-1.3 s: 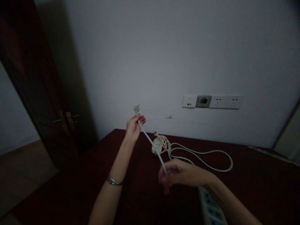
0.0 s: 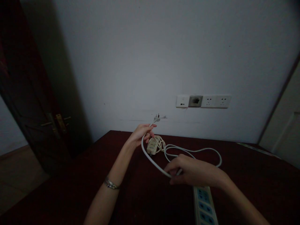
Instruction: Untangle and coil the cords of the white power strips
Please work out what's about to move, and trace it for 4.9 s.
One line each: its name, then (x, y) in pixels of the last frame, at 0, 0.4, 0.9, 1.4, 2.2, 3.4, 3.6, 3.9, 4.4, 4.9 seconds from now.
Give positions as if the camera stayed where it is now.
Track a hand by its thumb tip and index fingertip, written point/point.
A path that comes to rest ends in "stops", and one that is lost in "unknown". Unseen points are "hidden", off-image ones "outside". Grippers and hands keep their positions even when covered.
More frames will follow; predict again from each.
left hand: (154, 128)/(157, 126) (167, 134)/(166, 145) (172, 143)/(176, 137) (160, 130)/(164, 133) (172, 145)/(173, 135) (172, 136)/(173, 144) (177, 142)/(177, 150) (179, 147)/(176, 154) (181, 149)/(179, 150) (178, 147)/(180, 146)
right hand: (172, 184)/(164, 180) (173, 149)/(160, 139) (174, 148)/(169, 147) (199, 131)/(199, 127) (186, 128)/(185, 127) (178, 140)/(177, 138) (175, 142)/(172, 136) (174, 144)/(171, 141) (175, 140)/(174, 138) (192, 126)/(195, 126)

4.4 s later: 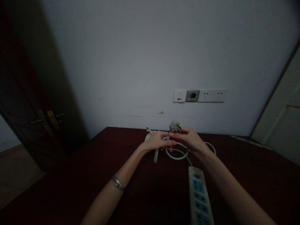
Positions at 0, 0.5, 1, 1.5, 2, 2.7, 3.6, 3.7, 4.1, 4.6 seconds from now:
left hand: (177, 143)/(175, 144) (174, 141)/(176, 140) (175, 136)/(174, 139) (171, 129)/(168, 134) (158, 121)/(158, 123) (163, 126)/(167, 132) (160, 132)/(162, 134) (161, 133)/(163, 135) (160, 132)/(164, 135) (166, 141)/(165, 143)
right hand: (171, 134)/(170, 133) (188, 120)/(191, 120) (191, 120)/(195, 120) (190, 121)/(195, 122) (176, 136)/(176, 132) (178, 125)/(180, 131) (179, 135)/(179, 139) (178, 136)/(179, 141) (181, 128)/(178, 133) (192, 118)/(190, 124)

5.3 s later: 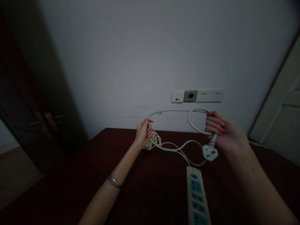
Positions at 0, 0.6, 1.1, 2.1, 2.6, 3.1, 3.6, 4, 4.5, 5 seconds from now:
white power strip with blue sockets and cord: (197, 196) (197, 195) (197, 197) (199, 185) (157, 163) (153, 160) (149, 161) (150, 160) (149, 161) (152, 161)
left hand: (149, 118)/(152, 122) (143, 132)/(146, 134) (164, 144)/(164, 140) outside/(200, 175) unknown
right hand: (211, 113)/(216, 114) (190, 121)/(189, 119) (161, 135)/(158, 141) (189, 118)/(190, 122) (190, 117)/(190, 121) (188, 119)/(186, 123) (187, 121)/(186, 124) (174, 132)/(181, 140) (168, 139)/(165, 143) (175, 123)/(182, 138)

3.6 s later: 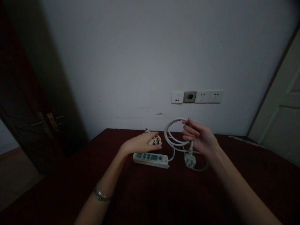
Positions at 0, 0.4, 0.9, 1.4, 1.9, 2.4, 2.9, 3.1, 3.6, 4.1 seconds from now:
left hand: (161, 149)/(162, 136) (167, 136)/(167, 137) (165, 129)/(163, 140) (161, 125)/(159, 140) (160, 124)/(156, 138) (170, 131)/(165, 141) (167, 128)/(166, 135) (156, 124)/(155, 131) (191, 154)/(189, 160) (172, 134)/(168, 134)
right hand: (187, 121)/(186, 124) (174, 132)/(182, 139) (169, 138)/(166, 143) (176, 123)/(183, 138) (171, 129)/(171, 138) (180, 124)/(185, 134) (181, 124)/(184, 134) (189, 121)/(190, 132) (201, 120)/(202, 135) (187, 128)/(191, 140)

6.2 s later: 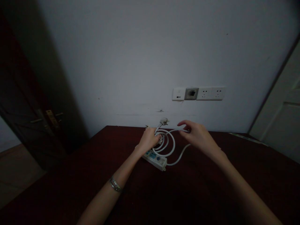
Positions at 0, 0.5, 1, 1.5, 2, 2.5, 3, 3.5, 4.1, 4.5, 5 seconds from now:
white power strip with blue sockets and cord: (152, 157) (152, 157) (151, 157) (151, 157) (148, 157) (149, 160) (149, 163) stops
left hand: (159, 135)/(160, 137) (163, 131)/(161, 135) (164, 135)/(160, 138) (161, 127)/(159, 133) unknown
right hand: (181, 131)/(178, 126) (164, 136)/(167, 130) (180, 127)/(178, 123) (185, 152)/(176, 150) (165, 147)/(155, 133) (165, 134)/(163, 135) (168, 134)/(172, 136) (172, 130)/(177, 137) (168, 132)/(175, 143) (166, 137)/(173, 142) (169, 134)/(177, 138)

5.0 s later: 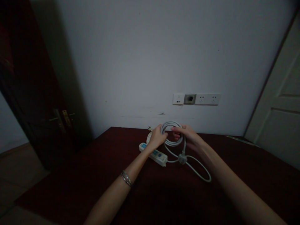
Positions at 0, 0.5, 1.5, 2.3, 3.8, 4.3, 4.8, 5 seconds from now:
left hand: (167, 134)/(167, 128) (165, 134)/(170, 131) (164, 118)/(164, 127) (163, 118)/(165, 125) (168, 129)/(168, 129) (161, 120)/(157, 124) (164, 133)/(160, 129) (165, 134)/(163, 130)
right hand: (170, 129)/(177, 132) (175, 126)/(182, 128) (173, 119)/(175, 128) (172, 123)/(175, 128) (173, 126)/(174, 129) (173, 159)/(173, 161) (192, 156)/(191, 155) (190, 154)/(189, 152)

